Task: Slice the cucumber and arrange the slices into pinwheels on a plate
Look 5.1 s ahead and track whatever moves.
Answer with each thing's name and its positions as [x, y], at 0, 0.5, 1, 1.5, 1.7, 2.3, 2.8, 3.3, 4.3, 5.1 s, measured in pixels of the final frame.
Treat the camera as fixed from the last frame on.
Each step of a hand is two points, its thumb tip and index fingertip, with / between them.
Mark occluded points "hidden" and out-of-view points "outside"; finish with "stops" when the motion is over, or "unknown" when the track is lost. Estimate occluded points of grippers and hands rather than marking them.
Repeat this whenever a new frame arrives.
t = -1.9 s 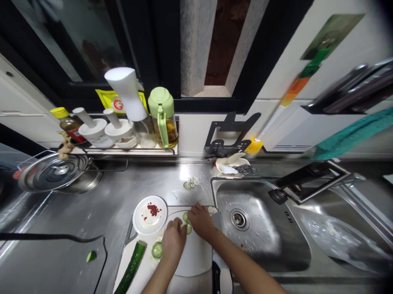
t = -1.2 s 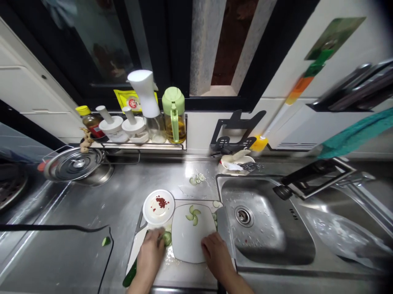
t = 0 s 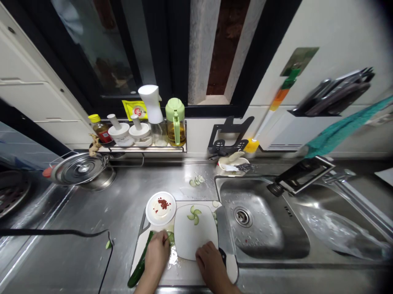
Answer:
thin cucumber slice: hidden [181, 240] [189, 241] [202, 240] [205, 238] [204, 233] hidden hidden [204, 232] [204, 232]
thin cucumber slice: hidden hidden [192, 239] [211, 242] [209, 235] [209, 226] stops
left hand: [165, 240]/[168, 242] [182, 239]/[178, 242] unknown
right hand: [199, 254]/[197, 259] [188, 241]/[184, 235] [196, 237]/[194, 240] [210, 237]/[207, 239] [213, 232]/[210, 231] [210, 223]/[210, 226] [217, 245]/[208, 232] [218, 246]/[208, 231] [208, 260]/[204, 248] [197, 266]/[196, 257]

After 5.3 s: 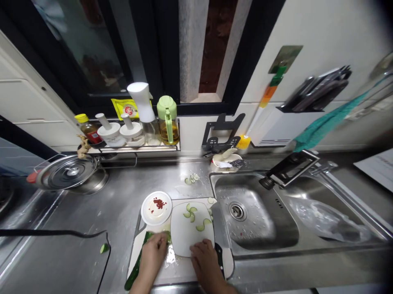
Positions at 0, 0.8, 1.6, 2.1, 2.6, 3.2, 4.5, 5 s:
thin cucumber slice: hidden [191, 241] [203, 223] [204, 221] [204, 220] [204, 219] [201, 221] [201, 221]
right hand: [194, 256]/[189, 249] [198, 242]/[197, 244] [212, 230]/[209, 232] [210, 229]/[208, 230] [210, 229]/[208, 230] [210, 229]/[208, 231] [205, 256]/[202, 260] [201, 257]/[199, 261]

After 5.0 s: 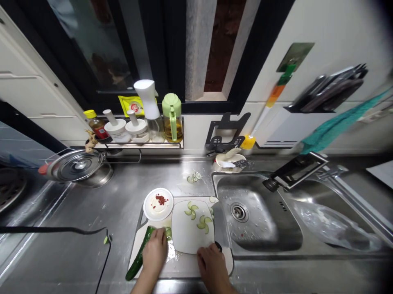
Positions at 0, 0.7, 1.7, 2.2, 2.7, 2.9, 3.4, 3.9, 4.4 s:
thin cucumber slice: hidden [182, 239] [189, 232] [190, 232] hidden hidden hidden [188, 232] [188, 232]
left hand: [162, 234]/[165, 232] [178, 239]/[179, 242] [191, 231]/[191, 227] [188, 233]/[192, 235] [188, 231]/[190, 225] [188, 229]/[189, 229] [187, 225]/[188, 229] [167, 224]/[170, 222] [161, 232]/[164, 229]
right hand: [201, 254]/[198, 259] [187, 241]/[184, 238] [199, 244]/[196, 244] [197, 243]/[193, 247] [196, 242]/[193, 245] [196, 242]/[193, 245] [197, 243]/[193, 246] [198, 247]/[193, 247] [197, 253]/[194, 254]

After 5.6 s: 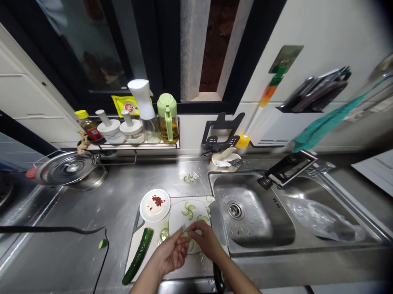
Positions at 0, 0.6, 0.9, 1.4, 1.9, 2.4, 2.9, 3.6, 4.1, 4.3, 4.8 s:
thin cucumber slice: [185, 234] [186, 235] [186, 238] [186, 241] stops
left hand: [184, 226]/[185, 239] [188, 232]/[182, 240] [182, 237]/[181, 244] [181, 242]/[184, 246] [182, 242]/[183, 241] [174, 238]/[178, 241] [160, 239]/[163, 231] [160, 235]/[162, 238] [176, 236]/[173, 236] [174, 232]/[170, 241] [179, 236]/[177, 241]
right hand: [191, 231]/[189, 232] [194, 233]/[193, 237] [193, 231]/[192, 232] [193, 229]/[192, 232] [191, 230]/[191, 232] [194, 230]/[194, 234] [200, 250]/[199, 254] [198, 253]/[196, 258] [179, 233]/[177, 233] [180, 233]/[179, 236] [184, 239]/[183, 243]

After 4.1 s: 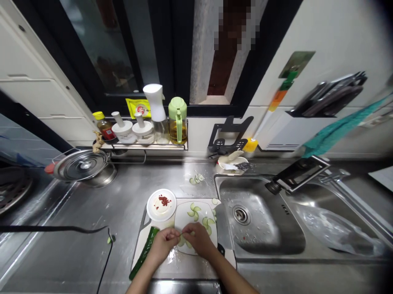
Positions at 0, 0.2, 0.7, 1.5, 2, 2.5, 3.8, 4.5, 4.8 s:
thin cucumber slice: [181, 236] [180, 237] [186, 241] [184, 232] [180, 226] stops
left hand: [182, 236]/[179, 236] [180, 232]/[176, 241] [185, 236]/[183, 241] [181, 231]/[181, 232] [175, 225]/[179, 226] [174, 225]/[176, 223] [166, 237]/[166, 232] [169, 240]/[169, 241] [174, 235]/[171, 240]
right hand: [185, 234]/[182, 234] [186, 234]/[184, 237] [190, 240]/[189, 244] [190, 225]/[186, 226] [186, 217]/[186, 220] [187, 220]/[188, 223] [195, 243]/[191, 241] [185, 241]/[180, 237] [181, 235]/[180, 238]

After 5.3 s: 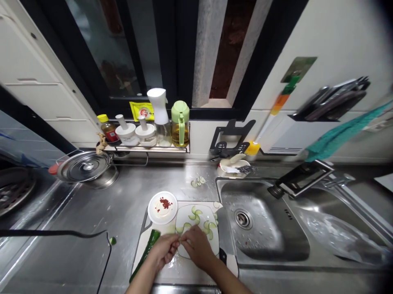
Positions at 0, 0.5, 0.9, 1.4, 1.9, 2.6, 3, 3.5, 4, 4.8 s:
thin cucumber slice: [181, 239] [181, 227] [182, 222] [182, 221] [183, 221] hidden hidden hidden [182, 222] [182, 222]
left hand: [182, 232]/[178, 239] [183, 227]/[178, 230] [179, 222]/[180, 225] [178, 221]/[180, 223] [180, 220]/[181, 223] [179, 220]/[181, 222] [180, 220]/[181, 222] [179, 219]/[180, 223] [155, 215]/[157, 216] [157, 211]/[159, 213]
right hand: [184, 241]/[182, 243] [188, 238]/[187, 243] [191, 233]/[190, 228] [190, 232]/[189, 227] [190, 231]/[189, 225] [191, 238]/[186, 233] [189, 240]/[185, 238] [189, 240]/[185, 238] [207, 251]/[200, 248] [214, 260]/[208, 254]

